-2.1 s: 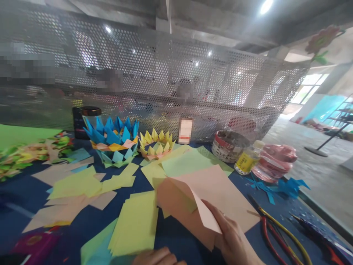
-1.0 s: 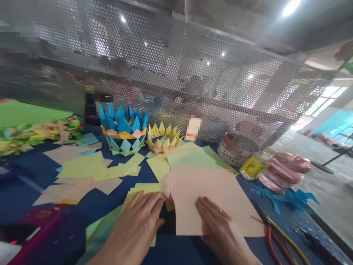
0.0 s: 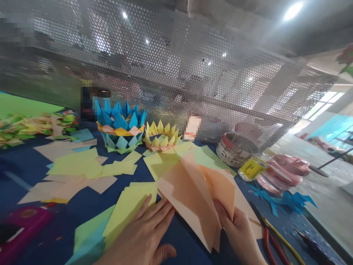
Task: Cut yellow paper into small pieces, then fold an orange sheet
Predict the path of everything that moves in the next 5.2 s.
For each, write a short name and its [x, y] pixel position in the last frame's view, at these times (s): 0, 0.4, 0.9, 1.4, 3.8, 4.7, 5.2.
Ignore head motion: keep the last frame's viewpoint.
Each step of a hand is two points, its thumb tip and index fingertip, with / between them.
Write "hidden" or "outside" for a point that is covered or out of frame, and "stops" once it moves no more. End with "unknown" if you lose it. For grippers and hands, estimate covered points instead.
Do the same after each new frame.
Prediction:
pale pink paper sheets: [205, 195] [210, 198] [209, 198] [209, 196] [198, 222] stops
stack of golden yellow and orange sheets: hidden hidden hidden hidden [111, 174] [210, 201] [198, 202]
left hand: [175, 250]/[178, 211] [178, 238]/[186, 199] [178, 239]/[185, 207] [173, 233]/[174, 201] outside [168, 197]/[164, 187] [165, 193]/[160, 189]
right hand: [215, 201]/[216, 217] [204, 219]/[201, 206] [208, 223]/[193, 212] [211, 219]/[201, 213] [191, 154]/[185, 159] [257, 185]/[250, 180] [243, 184]/[238, 184]

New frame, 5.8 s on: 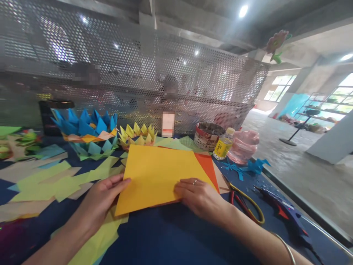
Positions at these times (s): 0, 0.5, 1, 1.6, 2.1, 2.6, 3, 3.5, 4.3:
stack of golden yellow and orange sheets: [164, 174] [182, 165] [181, 164] [180, 168] [180, 167] [181, 165] stops
left hand: [135, 174]/[139, 177] [112, 193]/[116, 179] [89, 237]/[101, 198] [114, 215]/[120, 185] [112, 207]/[117, 181] [116, 206]/[121, 183] [122, 205]/[128, 183] [126, 214]/[132, 192] [153, 213]/[157, 193]
right hand: [180, 202]/[175, 190] [193, 181]/[195, 185] [192, 176]/[204, 178] [195, 177]/[187, 178] [185, 188]/[186, 184] [187, 183]/[184, 185] [190, 178]/[190, 185] [193, 171]/[198, 181] [193, 174]/[196, 181]

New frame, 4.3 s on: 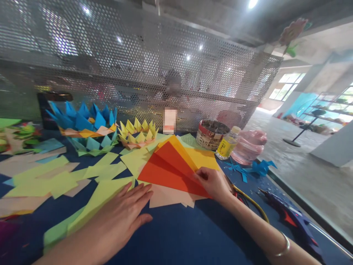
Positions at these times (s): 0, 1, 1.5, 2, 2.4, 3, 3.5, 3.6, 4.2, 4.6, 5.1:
left hand: [152, 214]/[157, 193] [154, 204]/[157, 185] [152, 197]/[155, 173] [153, 199]/[159, 178] [155, 190]/[160, 184] [147, 172]/[154, 174] [149, 184]/[153, 174] [149, 184]/[153, 174] [148, 184]/[153, 177] [147, 178]/[152, 168] [135, 172]/[137, 165]
right hand: [195, 174]/[198, 182] [194, 172]/[200, 176] [184, 185]/[183, 177] [192, 178]/[190, 184] [187, 178]/[196, 183] [185, 182]/[189, 188] [188, 179]/[182, 171] [183, 186]/[181, 174] [193, 178]/[183, 173] [177, 193]/[178, 181] [187, 176]/[186, 180]

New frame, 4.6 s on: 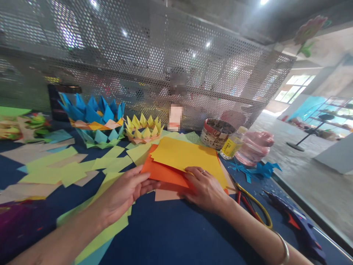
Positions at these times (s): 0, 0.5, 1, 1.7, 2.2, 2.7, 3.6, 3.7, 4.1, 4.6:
orange paper sheet: hidden hidden hidden hidden hidden [168, 179] [174, 186] [174, 190] [176, 191] [177, 195]
left hand: [154, 173]/[159, 164] [143, 166]/[144, 160] [150, 163]/[148, 161] [155, 164]/[158, 150] [155, 167]/[156, 165] [152, 166]/[159, 163] [155, 182]/[157, 176] [155, 184]/[158, 177] [162, 181]/[162, 186] [163, 184]/[164, 185]
right hand: [182, 190]/[183, 178] [193, 173]/[191, 178] [192, 174]/[190, 178] [186, 182]/[188, 179] [191, 176]/[195, 184] [191, 178]/[197, 192] [197, 179]/[187, 174] [197, 180]/[186, 176] [196, 177]/[188, 173] [201, 181]/[189, 173]

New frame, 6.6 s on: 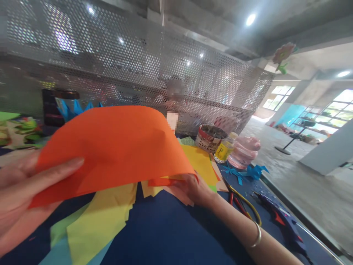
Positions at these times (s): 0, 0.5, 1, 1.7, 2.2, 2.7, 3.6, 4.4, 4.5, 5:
orange paper sheet: [116, 149] [154, 175] [176, 164] [177, 164] [177, 163] [178, 171] [177, 173] [179, 193] stops
right hand: [177, 180]/[175, 176] [225, 154]/[199, 164] [221, 178]/[216, 166] [212, 179]/[207, 168] [211, 172]/[206, 165] [209, 172]/[206, 170] [208, 173]/[203, 170] [206, 182]/[204, 181] stops

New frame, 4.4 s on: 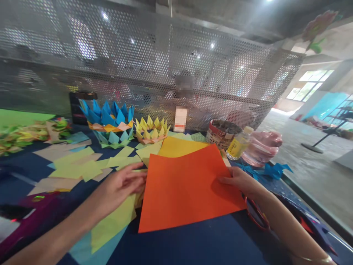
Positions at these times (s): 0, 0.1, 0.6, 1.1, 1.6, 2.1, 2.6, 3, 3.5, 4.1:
orange paper sheet: [189, 188] [189, 189] [190, 189] [190, 189] [188, 189] [193, 176] [178, 198] [175, 192] [180, 191] [179, 196]
stack of pale yellow cut papers: [115, 217] [115, 217] [122, 203] [127, 191] [118, 186] [118, 174] stops
left hand: [147, 176]/[146, 164] [135, 174]/[134, 161] [123, 193]/[135, 169] [132, 183]/[137, 170] [121, 172]/[120, 163] [147, 166]/[141, 153] [144, 190]/[155, 189] [146, 189]/[156, 181] [156, 190]/[161, 179] [159, 195]/[163, 182]
right hand: [217, 178]/[214, 177] [217, 179]/[214, 177] [217, 179]/[213, 177] [217, 179]/[214, 178] [216, 180]/[212, 178] [223, 169]/[218, 168] [232, 174]/[223, 172] [222, 174]/[217, 172] [212, 176]/[207, 170] [203, 185]/[195, 173]

